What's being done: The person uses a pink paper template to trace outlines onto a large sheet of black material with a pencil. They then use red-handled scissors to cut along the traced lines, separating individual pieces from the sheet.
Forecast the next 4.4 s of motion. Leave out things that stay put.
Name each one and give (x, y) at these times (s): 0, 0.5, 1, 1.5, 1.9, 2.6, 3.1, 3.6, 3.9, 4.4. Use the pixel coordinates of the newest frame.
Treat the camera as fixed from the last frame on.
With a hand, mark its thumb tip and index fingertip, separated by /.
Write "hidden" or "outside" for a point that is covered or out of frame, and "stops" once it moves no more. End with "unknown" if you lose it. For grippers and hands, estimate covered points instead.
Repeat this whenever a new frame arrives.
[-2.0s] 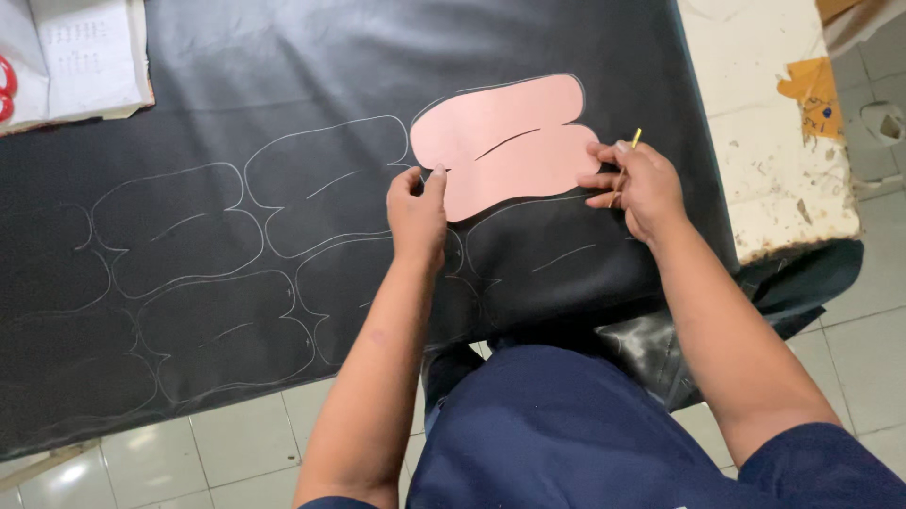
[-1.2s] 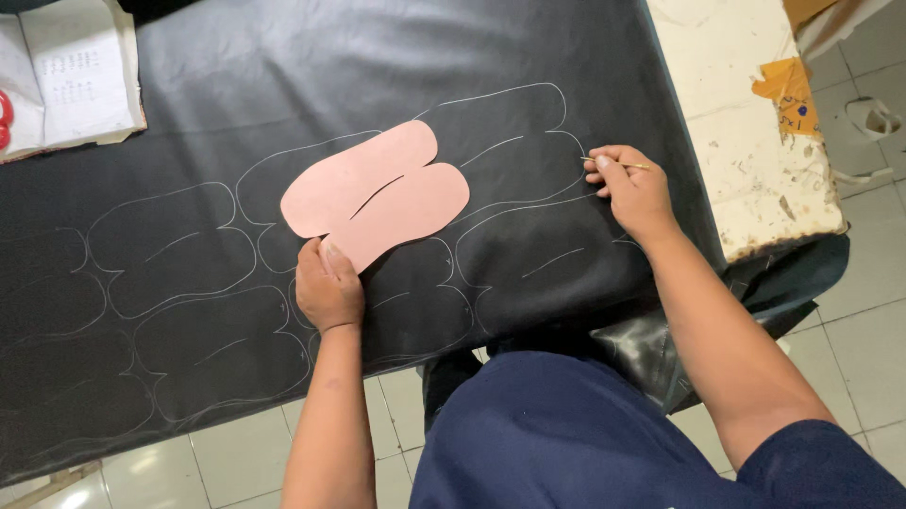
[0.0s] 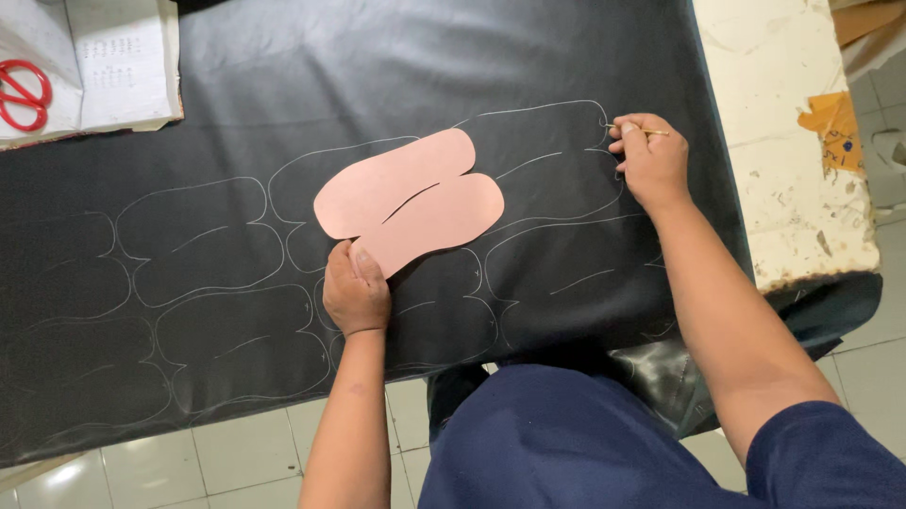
pink paper template: (409, 202) (319, 218) (255, 254) (262, 256) (266, 257) (124, 281) (129, 291) stops
thin yellow pencil: (638, 130) (536, 198) (483, 199) (478, 162) (478, 145) (353, 188) (307, 190) (324, 223) (330, 234) (321, 232)
left hand: (362, 251)/(347, 243) (284, 282)/(286, 278) (234, 319)/(241, 316) (246, 325)/(246, 316) (252, 328)/(252, 317) (158, 347)/(157, 345) (148, 354)/(152, 355) (147, 354)/(151, 354) stops
right hand: (627, 123)/(613, 123) (530, 194)/(517, 193) (472, 198)/(464, 194) (471, 161)/(461, 156) (468, 139)/(460, 138) (348, 185)/(340, 184) (297, 190)/(292, 188) (315, 223)/(311, 225) (321, 235)/(314, 237) (310, 235)/(304, 234)

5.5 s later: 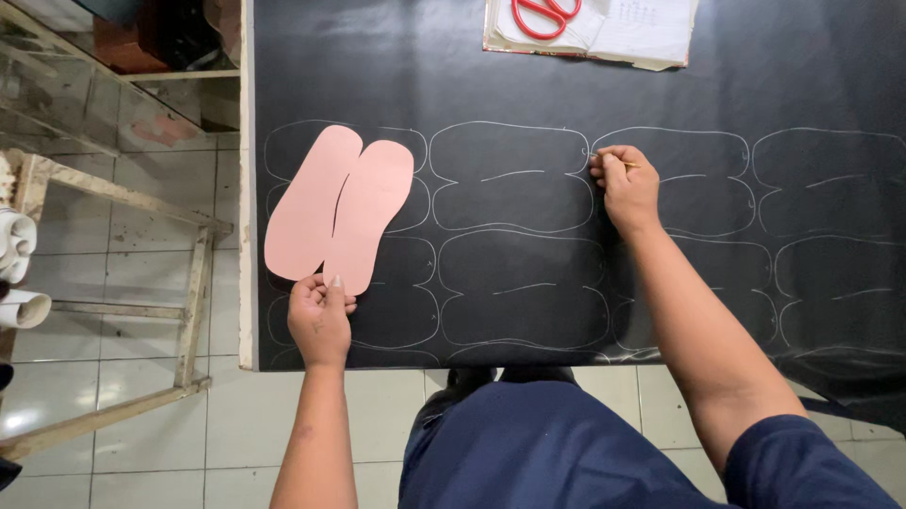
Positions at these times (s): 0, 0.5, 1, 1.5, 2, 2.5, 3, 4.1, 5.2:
pink paper template: (340, 208) (336, 211) (333, 213) (334, 215) (330, 215) (330, 212) (339, 209) (340, 210) (374, 48)
thin yellow pencil: (614, 160) (622, 211) (619, 217) (613, 158) (628, 171) (472, 170) (452, 152) (456, 204) (509, 80)
left hand: (336, 278)/(330, 278) (331, 281)/(327, 280) (330, 283)/(326, 283) (330, 285)/(326, 285) (328, 286)/(326, 285) (326, 283)/(324, 282) (331, 280)/(331, 280) (331, 281)/(331, 281) (436, 190)/(416, 169)
right hand: (609, 154)/(598, 153) (615, 202)/(607, 201) (613, 209)/(605, 208) (607, 154)/(597, 152) (620, 164)/(609, 165) (467, 169)/(457, 168) (446, 151)/(438, 152) (452, 200)/(444, 204) (504, 56)/(510, 44)

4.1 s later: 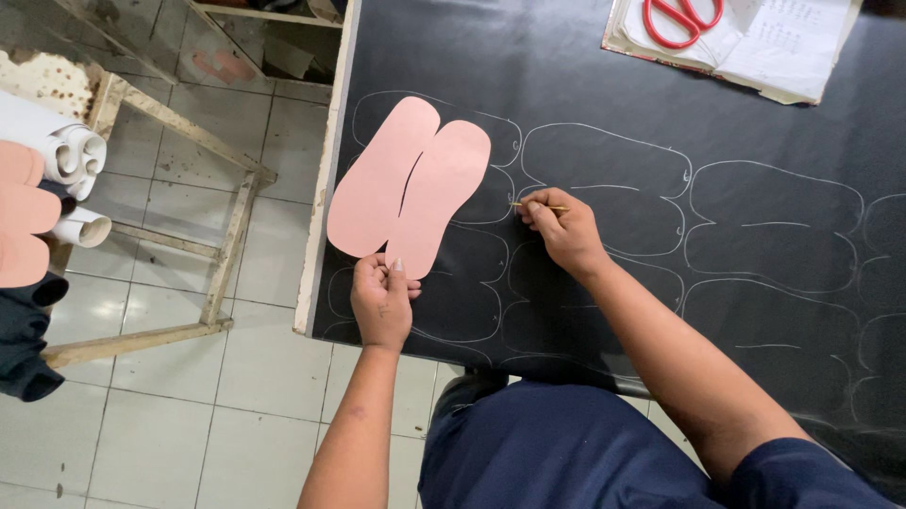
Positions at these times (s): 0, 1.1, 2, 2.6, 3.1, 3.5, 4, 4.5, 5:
pink paper template: (409, 187) (476, 23) (476, 23) (476, 23) hidden hidden hidden hidden hidden
thin yellow pencil: (541, 206) (626, 85) (626, 85) (626, 85) hidden hidden hidden hidden hidden
red-handled scissors: (678, 17) (678, 17) (784, 365) outside outside outside outside outside outside
large black material sheet: (658, 226) (658, 226) (658, 226) (658, 226) (658, 226) (848, 252) (881, 371) outside outside
left hand: (397, 261)/(395, 261) (521, 187)/(503, 161) (536, 276)/(531, 251) (630, 364)/(633, 339) outside/(789, 493) outside/(838, 496) outside outside outside
right hand: (536, 201)/(525, 203) (623, 57)/(631, 45) (759, 363)/(767, 352) outside outside outside outside outside outside

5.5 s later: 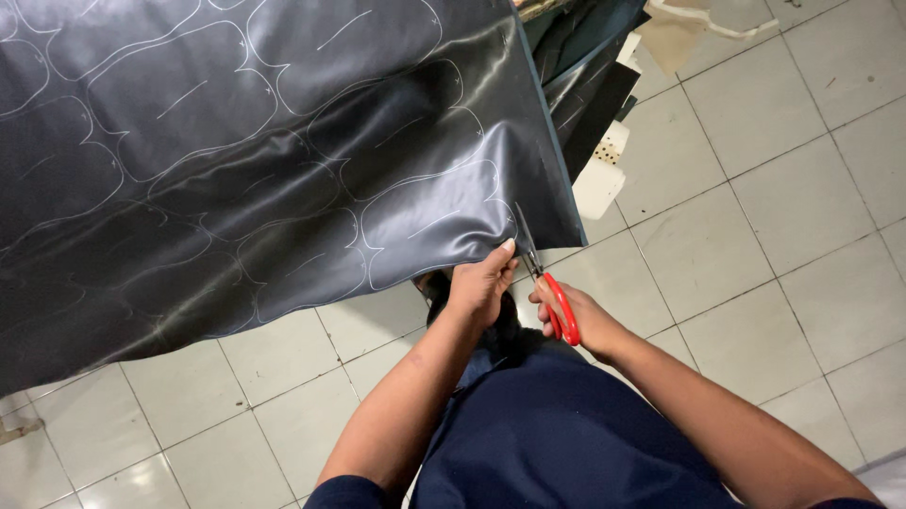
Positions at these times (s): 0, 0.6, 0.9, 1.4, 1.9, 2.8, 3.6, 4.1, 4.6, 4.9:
red-handled scissors: (545, 283) (540, 270) (538, 268) (539, 245) (535, 221) (519, 170) (497, 126) (490, 107) (492, 105) (500, 126)
large black material sheet: (262, 163) (252, 160) (246, 161) (238, 165) (228, 167) (214, 162) (198, 148) (186, 127) (177, 72) (177, 72)
left hand: (509, 245)/(509, 249) (510, 249)/(507, 250) (509, 252)/(507, 257) (512, 256)/(511, 265) (510, 264)/(500, 287) (498, 273)/(487, 294) (487, 282)/(481, 286) (471, 287)/(467, 278) (415, 264)/(397, 278) (437, 153)/(422, 150)
right hand: (542, 283)/(533, 303) (535, 270)/(528, 289) (532, 268)/(529, 290) (532, 246)/(532, 268) (527, 220)/(525, 243) (509, 167)/(513, 198) (487, 119)/(492, 151) (483, 102)/(487, 133) (485, 106)/(485, 137) (501, 125)/(493, 150)

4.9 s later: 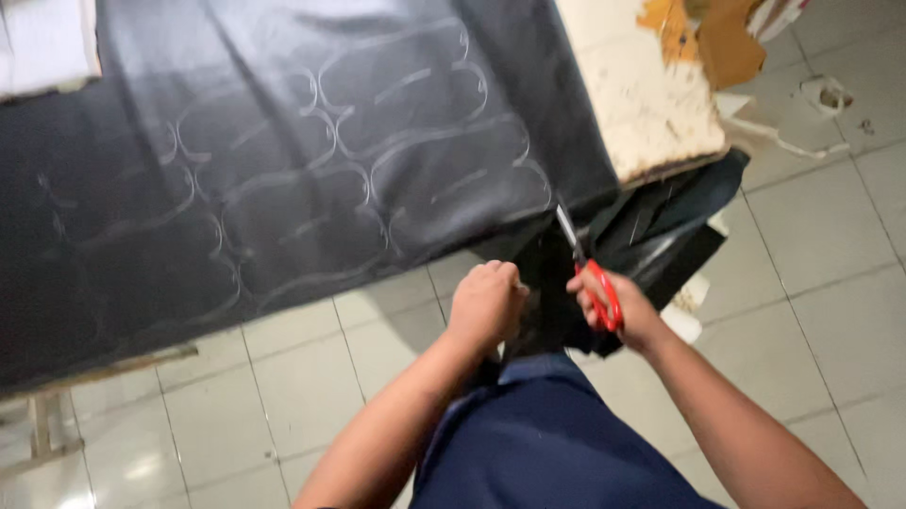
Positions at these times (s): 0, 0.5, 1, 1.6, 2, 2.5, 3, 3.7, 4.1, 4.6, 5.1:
red-handled scissors: (586, 269) (584, 276) (592, 286) (571, 271) (569, 254) (568, 231) (562, 212) (557, 185) (568, 178) (583, 113) (577, 104)
large black material sheet: (290, 170) (316, 167) (320, 166) (319, 163) (320, 165) (315, 167) (314, 164) (313, 153) (317, 137) (313, 144) (313, 146)
left hand: (527, 295)/(512, 290) (547, 237)/(536, 247) (549, 241)/(540, 245) (552, 251)/(538, 253) (555, 251)/(540, 255) (550, 257)/(538, 258) (551, 256)/(541, 258) (553, 260)/(540, 264) (547, 195)/(530, 206) (540, 146)/(526, 157) (540, 142)/(522, 160)
right hand: (588, 271)/(575, 287) (583, 285)/(574, 302) (594, 290)/(576, 309) (572, 275)/(555, 294) (572, 260)/(557, 277) (569, 239)/(558, 258) (565, 215)/(552, 239) (557, 189)/(547, 216) (572, 177)/(559, 209) (583, 124)/(606, 128) (584, 122)/(604, 117)

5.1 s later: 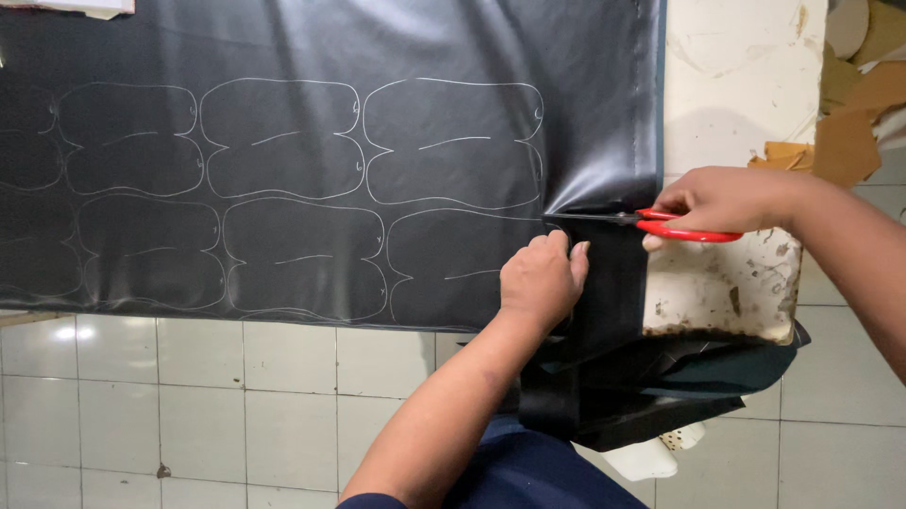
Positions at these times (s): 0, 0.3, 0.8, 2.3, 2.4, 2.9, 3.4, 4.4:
red-handled scissors: (644, 221) (660, 221) (638, 224) (551, 218) (545, 216) (509, 196) (468, 189) (482, 223)
large black material sheet: (340, 170) (339, 171) (339, 174) (305, 201) (302, 203) (284, 209) (280, 206) (293, 163)
left hand: (586, 245)/(561, 254) (585, 236)/(556, 246) (580, 244)/(562, 255) (560, 287)/(543, 299) (560, 292)/(542, 302) (560, 317)/(539, 323) (525, 356)/(508, 350) (433, 273)/(437, 268)
right hand: (643, 249)/(668, 243) (658, 249)/(685, 241) (629, 249)/(656, 242) (543, 232)/(571, 241) (536, 227)/(563, 235) (504, 211)/(530, 210) (466, 205)/(493, 210) (470, 238)/(499, 242)

